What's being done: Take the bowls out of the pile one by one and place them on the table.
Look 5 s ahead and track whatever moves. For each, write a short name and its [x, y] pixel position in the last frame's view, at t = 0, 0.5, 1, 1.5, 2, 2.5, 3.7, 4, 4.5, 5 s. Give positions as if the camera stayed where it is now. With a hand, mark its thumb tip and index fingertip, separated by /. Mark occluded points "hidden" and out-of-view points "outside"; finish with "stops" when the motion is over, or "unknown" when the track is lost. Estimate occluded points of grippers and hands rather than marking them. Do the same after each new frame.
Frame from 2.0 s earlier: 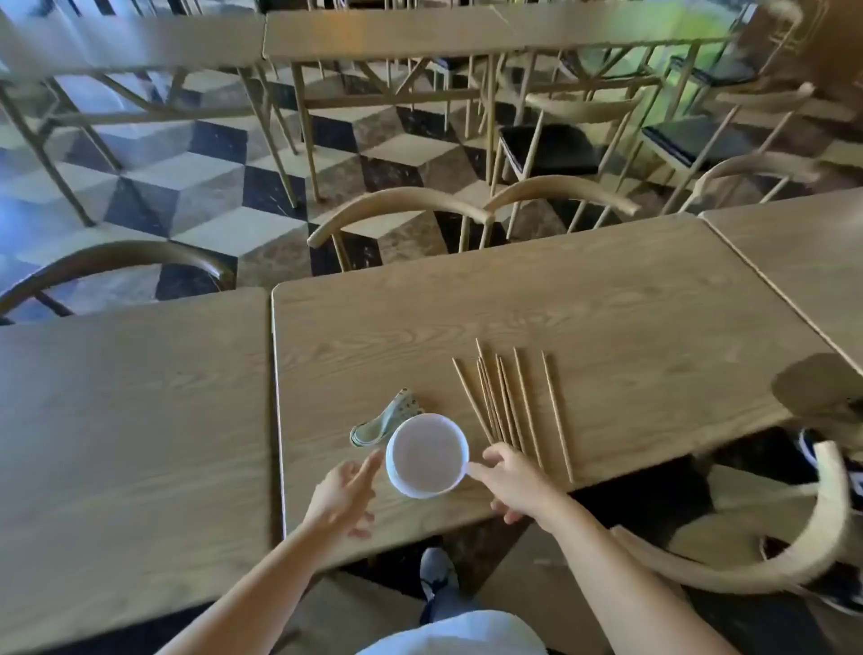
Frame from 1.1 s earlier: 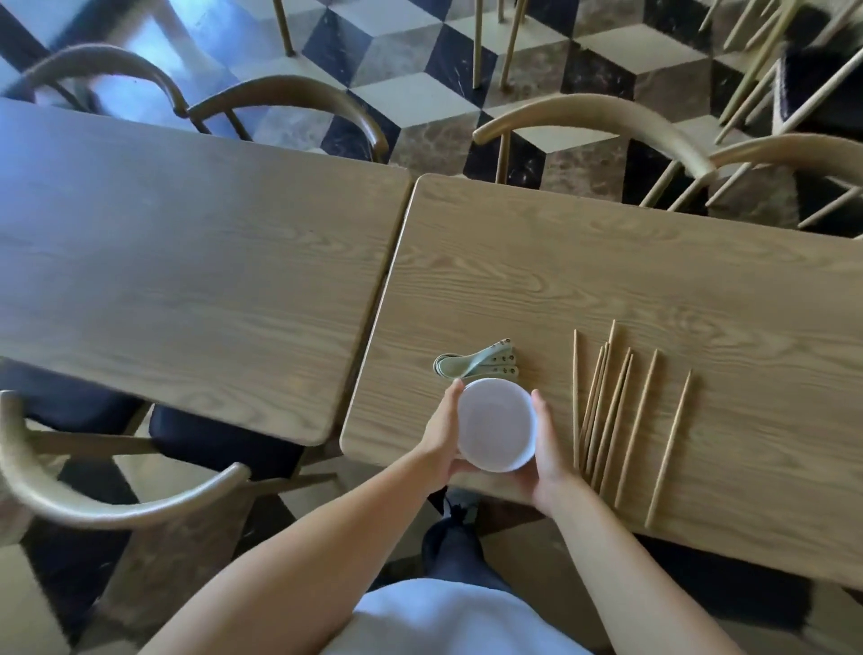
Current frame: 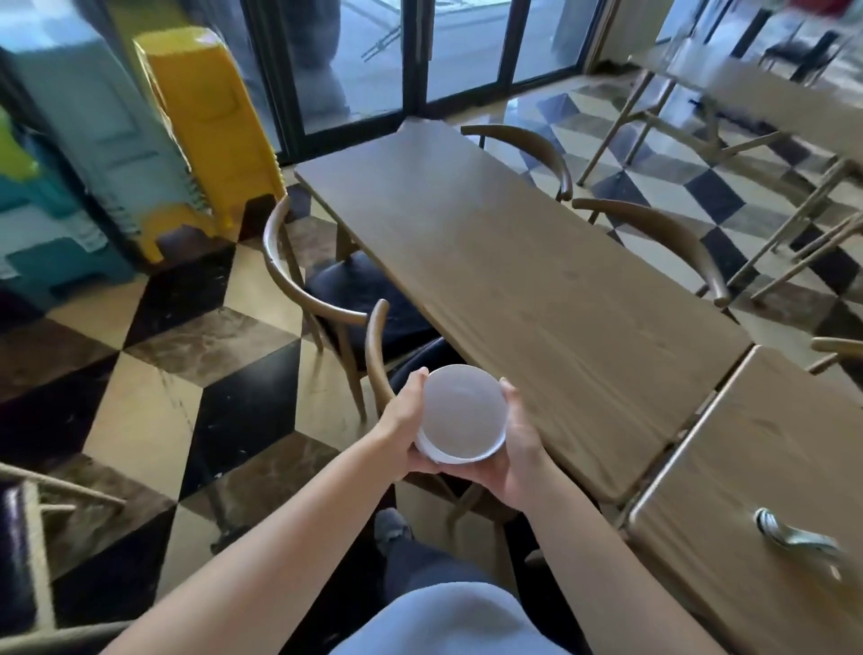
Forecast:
white bowl: [461, 413] [454, 281] [476, 249] [491, 217] [490, 212] [490, 208] [509, 301] [506, 306] [507, 297] [507, 297]
left hand: [427, 367]/[438, 401] [437, 241]/[430, 276] [473, 226]/[468, 244] [488, 200]/[490, 217] [470, 199]/[472, 221] [442, 261]/[437, 241] stops
right hand: [498, 380]/[452, 395] [480, 263]/[445, 279] [506, 245]/[476, 260] [518, 217]/[494, 229] [516, 210]/[510, 228] [504, 230]/[506, 229] [513, 343]/[516, 338] [512, 346]/[513, 344] [530, 338]/[528, 339] [494, 225]/[503, 233]

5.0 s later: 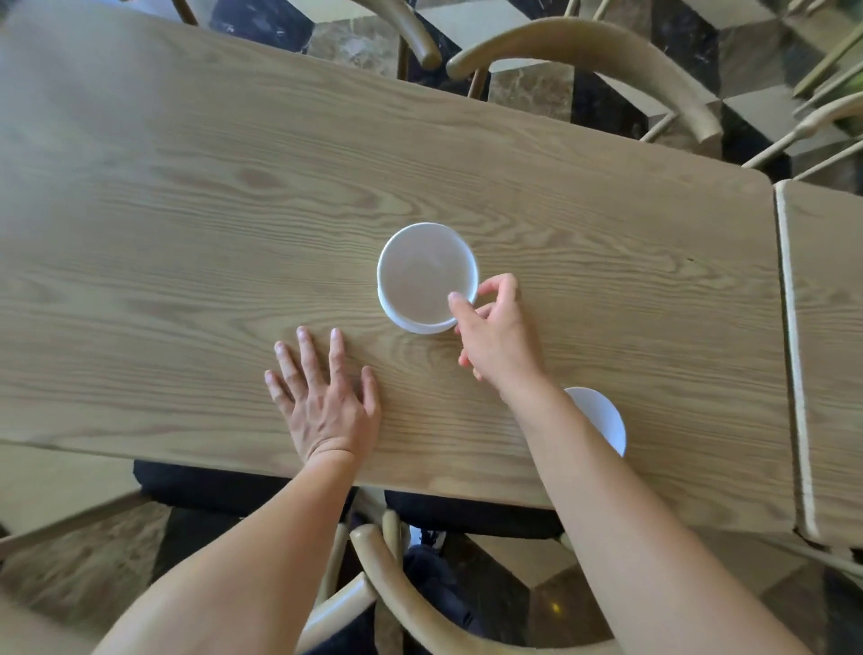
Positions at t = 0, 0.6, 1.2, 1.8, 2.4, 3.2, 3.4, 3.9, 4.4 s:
white bowl: [427, 274] [429, 276] [484, 262] [594, 190] [582, 161] [584, 164] stops
white bowl: hidden hidden [413, 286] [413, 286] [413, 286] [413, 286] [413, 286] [413, 286] [434, 278]
right hand: [455, 290]/[475, 289] [476, 286]/[480, 281] [534, 284]/[545, 281] [619, 236]/[629, 225] [601, 205]/[607, 190] [598, 208]/[596, 197] [596, 207]/[588, 204] [462, 271]/[478, 275] [474, 285]/[482, 281]

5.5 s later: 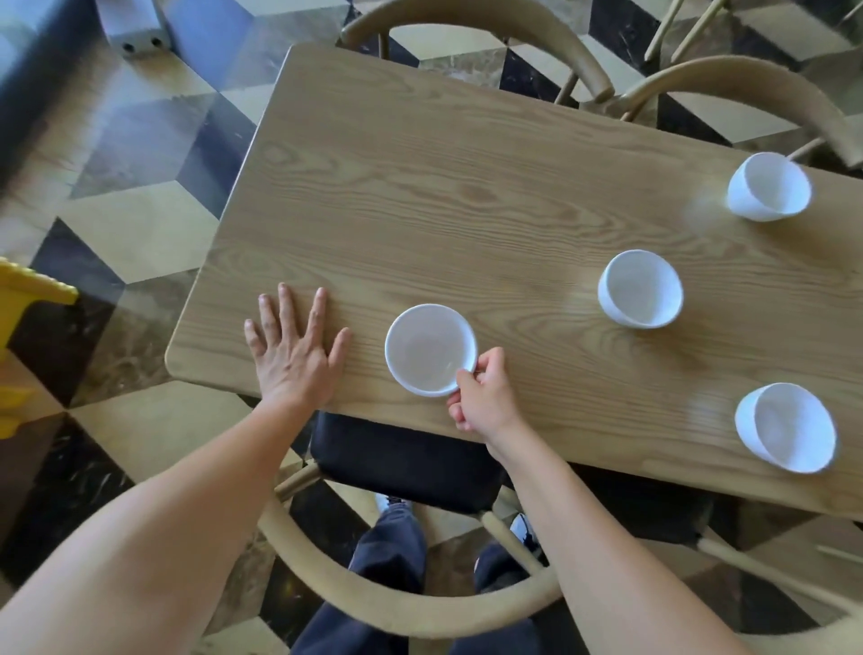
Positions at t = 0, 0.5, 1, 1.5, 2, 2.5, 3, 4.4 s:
white bowl: [430, 350] [413, 345] stops
white bowl: [641, 289] [641, 289] [641, 289] [622, 285] [455, 249] [442, 188] [456, 123] [447, 121]
left hand: [344, 328]/[316, 291] [345, 331]/[316, 294] [352, 286]/[315, 255] [351, 289]/[316, 257] [352, 289]/[317, 257] [351, 290]/[317, 260] [352, 291]/[317, 260] [755, 458]/[718, 427]
right hand: [468, 375]/[477, 372] [447, 364]/[455, 362] [639, 315]/[629, 329] [628, 331]/[619, 321] [477, 282]/[484, 275] [461, 218]/[468, 212] [469, 158]/[470, 150] outside

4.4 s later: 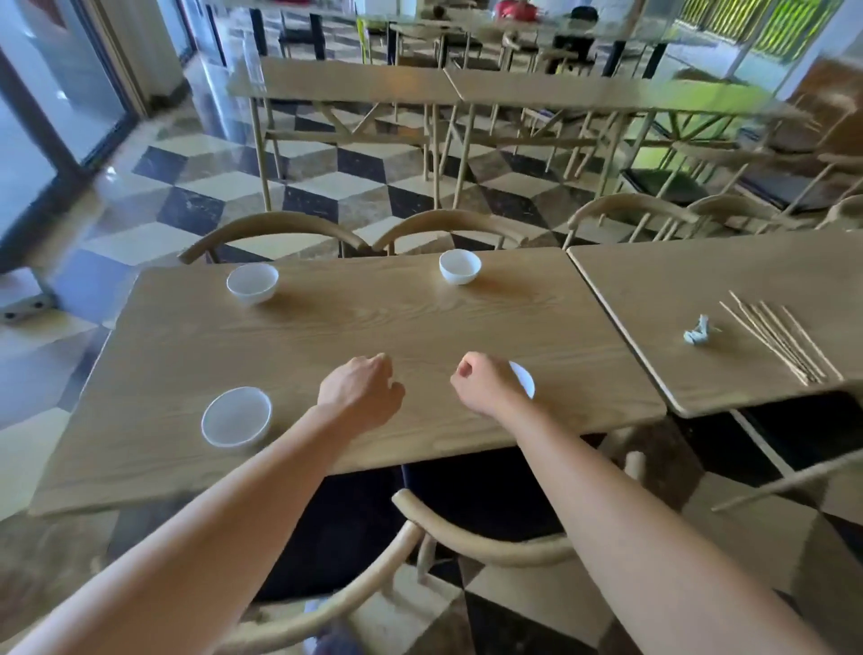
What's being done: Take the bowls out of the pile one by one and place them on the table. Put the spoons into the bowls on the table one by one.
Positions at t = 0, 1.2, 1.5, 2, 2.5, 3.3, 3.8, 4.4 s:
pale green soup spoon: [699, 331] [699, 331] [699, 331] [699, 331] [698, 333] [712, 338] [712, 353] [725, 428]
left hand: [394, 378]/[382, 374] [792, 407]/[771, 406] [749, 363]/[733, 365] [748, 364]/[738, 371] [750, 345]/[748, 356] [726, 341]/[734, 342] [726, 351]/[729, 357] [740, 413]/[738, 423]
right hand: [457, 376]/[460, 384] [844, 454]/[856, 471] [795, 391]/[798, 401] [746, 326]/[730, 321] [718, 335]/[694, 320] [734, 349]/[739, 350] [749, 357]/[744, 368] [756, 427]/[768, 432]

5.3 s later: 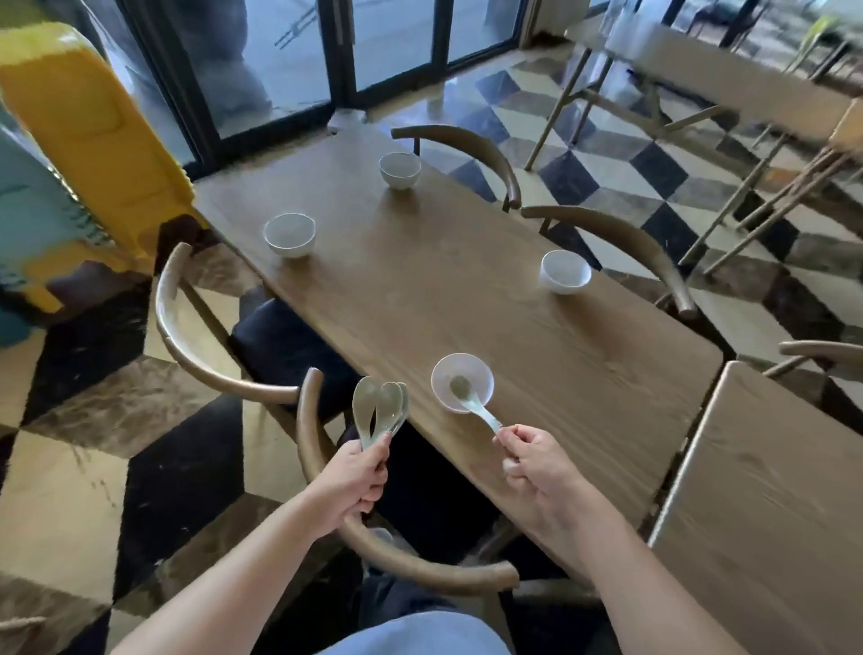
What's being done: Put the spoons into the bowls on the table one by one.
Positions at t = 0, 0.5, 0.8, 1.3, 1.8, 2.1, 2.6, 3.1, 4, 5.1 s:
pale green soup spoon: [472, 401] [473, 389] [478, 385] [464, 390] [463, 393] [469, 399] stops
pale green soup spoon: [388, 412] [404, 374] [405, 363] [415, 357] [421, 354] [436, 357] [463, 351] [476, 343] [530, 286] [569, 276]
pale green soup spoon: hidden hidden hidden hidden hidden hidden hidden hidden [523, 261] [495, 270]
pale green soup spoon: [364, 412] [384, 364] [388, 349] [400, 341] [406, 339] [422, 341] hidden hidden hidden [497, 281]
left hand: [388, 433]/[379, 460] [395, 384]/[381, 399] [393, 369]/[375, 378] [405, 362]/[387, 368] [412, 361]/[399, 372] [414, 369]/[413, 378] [466, 371]/[469, 390] [477, 357]/[476, 380] [529, 288]/[521, 312] [492, 290]/[478, 307]
right hand: [502, 432]/[499, 446] [493, 412]/[488, 422] [503, 409]/[503, 409] [490, 413]/[487, 409] [486, 417]/[485, 418] [508, 414]/[509, 416] [448, 374]/[453, 380] [459, 370]/[465, 360] [523, 315]/[525, 316] [585, 283]/[589, 279]

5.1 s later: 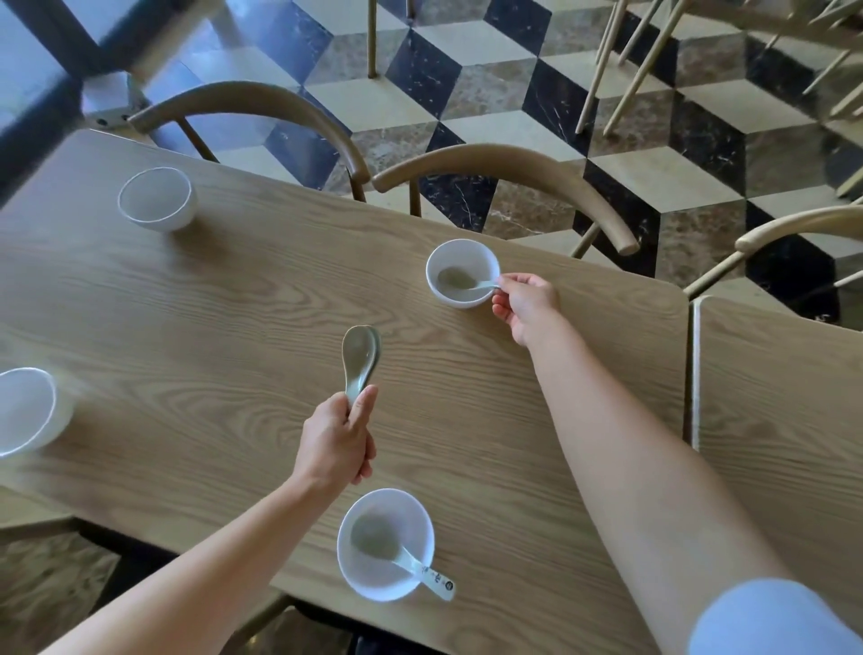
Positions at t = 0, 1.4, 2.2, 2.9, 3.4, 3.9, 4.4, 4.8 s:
pale green soup spoon: [357, 367] outside outside outside outside outside stops
pale green soup spoon: [371, 365] outside outside outside outside outside outside [5, 260]
left hand: [370, 386]/[360, 422] outside outside outside outside outside outside outside/[16, 322]
right hand: [496, 285]/[500, 281] outside outside outside [21, 440]/[10, 443] [71, 425]/[60, 428] outside [36, 275]/[22, 268]

